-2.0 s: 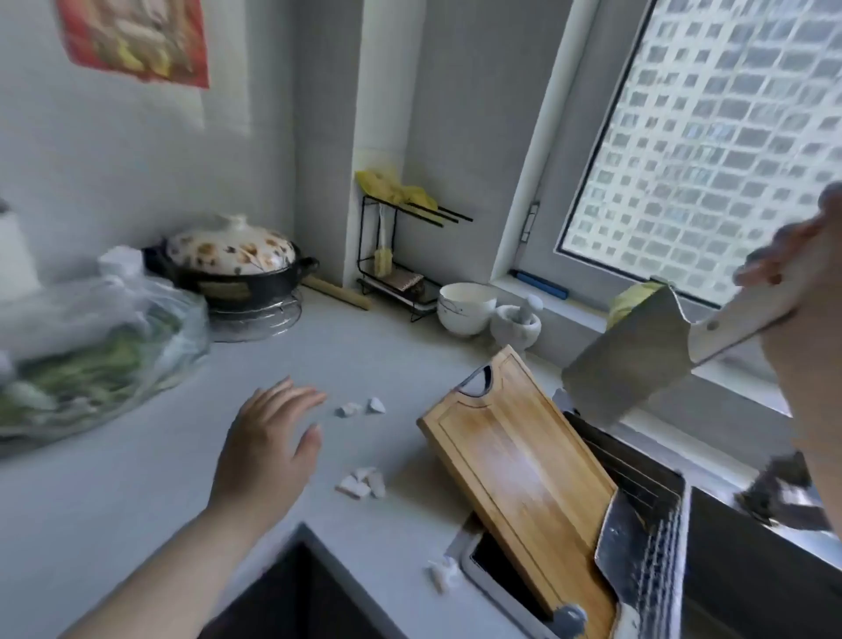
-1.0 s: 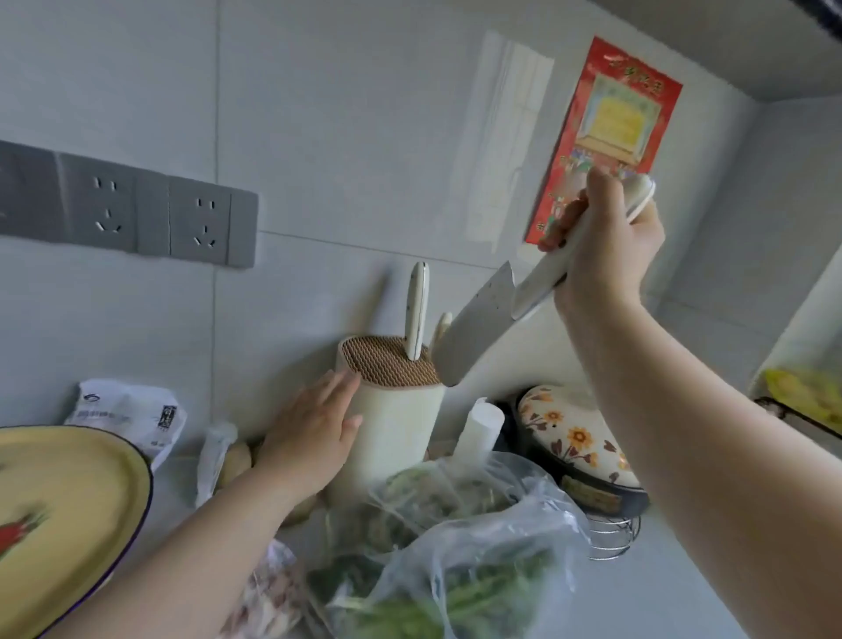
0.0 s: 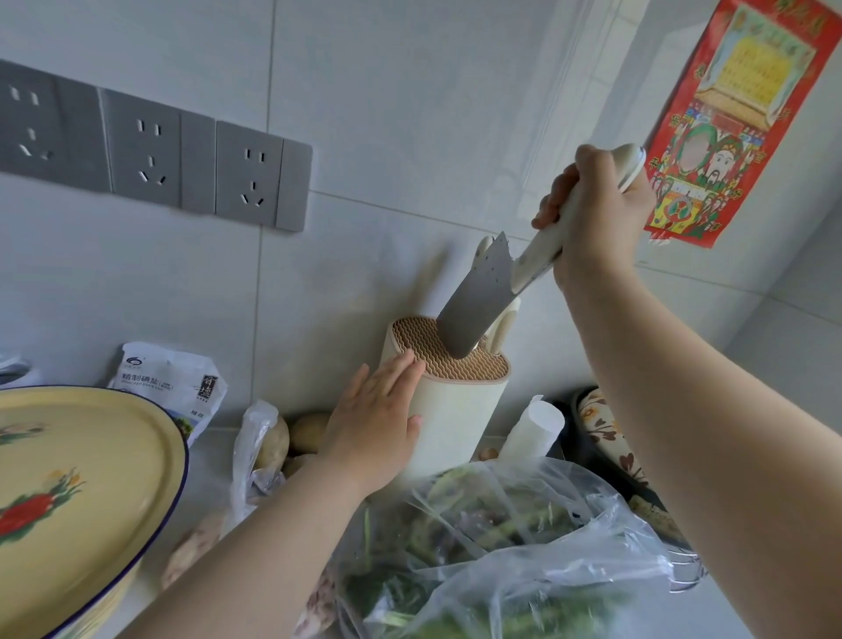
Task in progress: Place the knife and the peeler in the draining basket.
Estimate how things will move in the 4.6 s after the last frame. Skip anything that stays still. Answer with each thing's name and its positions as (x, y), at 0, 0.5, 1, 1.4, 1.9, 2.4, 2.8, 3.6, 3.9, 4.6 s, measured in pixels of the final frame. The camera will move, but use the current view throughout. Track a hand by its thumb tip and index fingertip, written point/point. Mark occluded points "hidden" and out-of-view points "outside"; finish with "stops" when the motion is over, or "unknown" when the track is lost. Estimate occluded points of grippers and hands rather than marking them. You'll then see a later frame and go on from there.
white-handled cleaver: (513, 275) (477, 302) (463, 340) (467, 345) stops
left hand: (421, 397)/(421, 336) (420, 398)/(420, 335) (423, 402)/(420, 336) (511, 458)/(505, 390) unknown
right hand: (568, 165)/(571, 183) (500, 183)/(507, 216) (451, 284)/(472, 293) (607, 398)/(598, 395) unknown

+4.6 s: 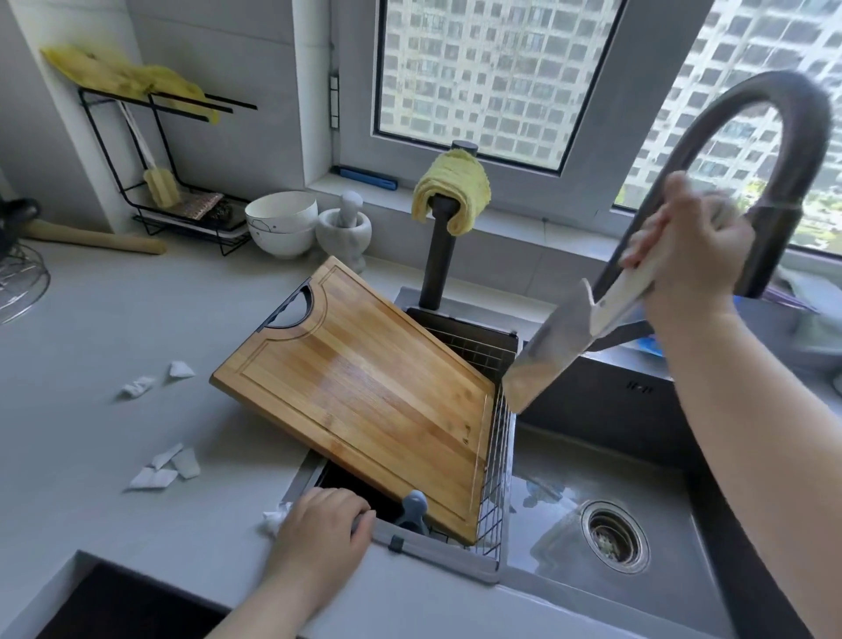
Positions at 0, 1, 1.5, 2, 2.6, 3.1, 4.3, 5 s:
white-handled kitchen knife: (592, 320) (630, 421) hidden hidden hidden hidden hidden hidden
left hand: (371, 515)/(371, 538) (370, 511)/(372, 504) unknown
right hand: (666, 181)/(677, 213) (670, 322)/(673, 338) unknown

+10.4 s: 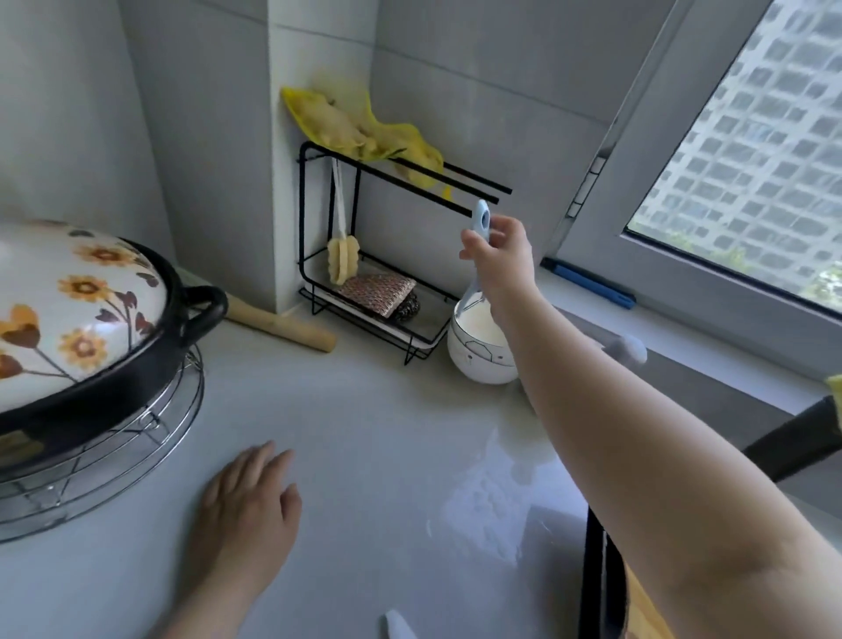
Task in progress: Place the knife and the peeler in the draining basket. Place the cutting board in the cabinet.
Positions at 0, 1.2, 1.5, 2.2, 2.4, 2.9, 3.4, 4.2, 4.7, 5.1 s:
light blue peeler: (479, 248) (374, 219) stops
left hand: (291, 489)/(285, 473) (296, 480)/(290, 448) (482, 500)/(477, 462) (641, 588)/(648, 598) (634, 560)/(644, 599) (699, 581)/(704, 610) (773, 600)/(791, 635) outside unknown
right hand: (467, 231)/(479, 222) (603, 557)/(595, 509) outside outside outside outside outside outside outside outside

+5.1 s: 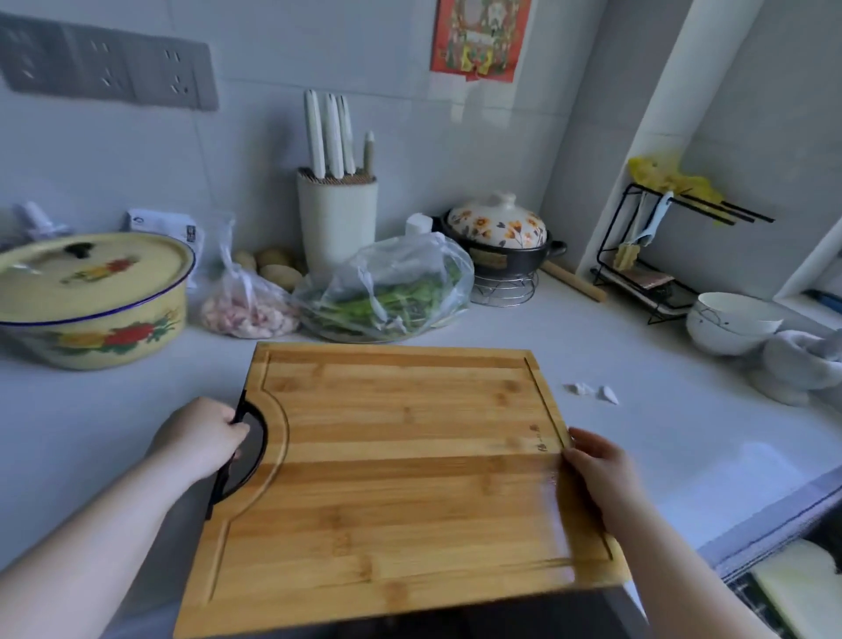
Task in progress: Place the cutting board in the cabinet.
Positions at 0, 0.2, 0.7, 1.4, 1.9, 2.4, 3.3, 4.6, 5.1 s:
bamboo cutting board: (401, 468) (360, 479) (334, 471) (339, 451) (341, 452) (341, 452) (341, 452) (341, 452) (331, 467)
gray cabinet door: hidden hidden (370, 609) (370, 609) (370, 609) (312, 614) outside outside outside
left hand: (239, 420)/(234, 449) (181, 453)/(164, 473) (161, 468)/(137, 471) (195, 441)/(189, 439) (202, 530)/(200, 514) (204, 531)/(205, 503) (196, 551)/(202, 500) (199, 546)/(194, 511) (262, 393)/(263, 357)
right hand: (563, 451)/(563, 431) (517, 456)/(521, 434) (479, 431)/(483, 414) (474, 404)/(473, 388) (521, 553)/(517, 535) (326, 580)/(318, 557) outside outside (353, 508)/(364, 524)

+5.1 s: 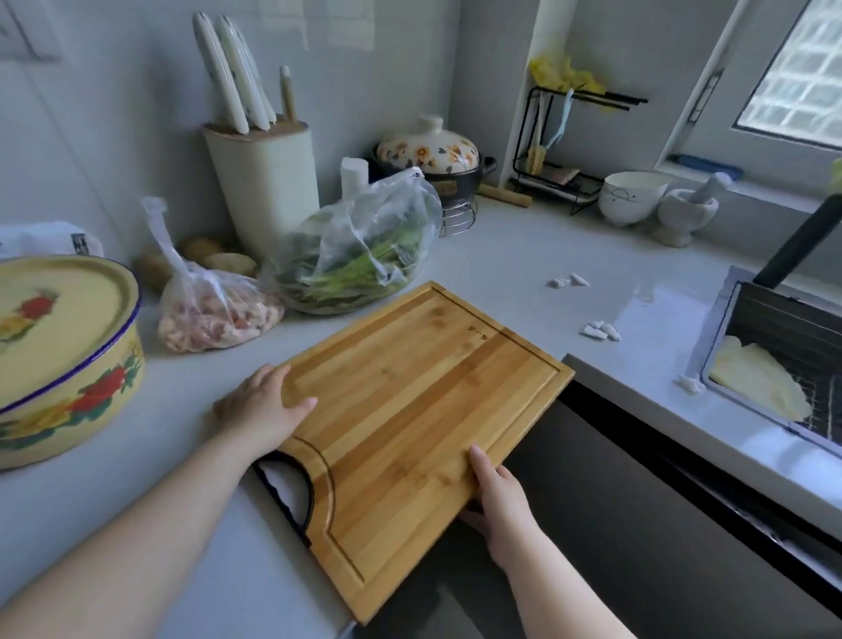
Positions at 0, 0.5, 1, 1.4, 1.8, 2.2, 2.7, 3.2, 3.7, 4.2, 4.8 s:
bamboo cutting board: (401, 428) (419, 452) (626, 550) outside outside outside (466, 623) (446, 611) (430, 593) (432, 583) (412, 548)
left hand: (312, 387)/(284, 353) (341, 404)/(294, 373) (519, 519)/(461, 484) (555, 625)/outside outside outside outside outside outside outside outside
right hand: (466, 445)/(465, 457) (509, 465)/(502, 458) (793, 612)/(747, 593) outside outside/(649, 635) (549, 580)/(543, 570) (516, 566)/(516, 555) (485, 537)/(490, 526) (472, 512)/(483, 494) (529, 634)/(523, 637) (484, 570)/(478, 569)

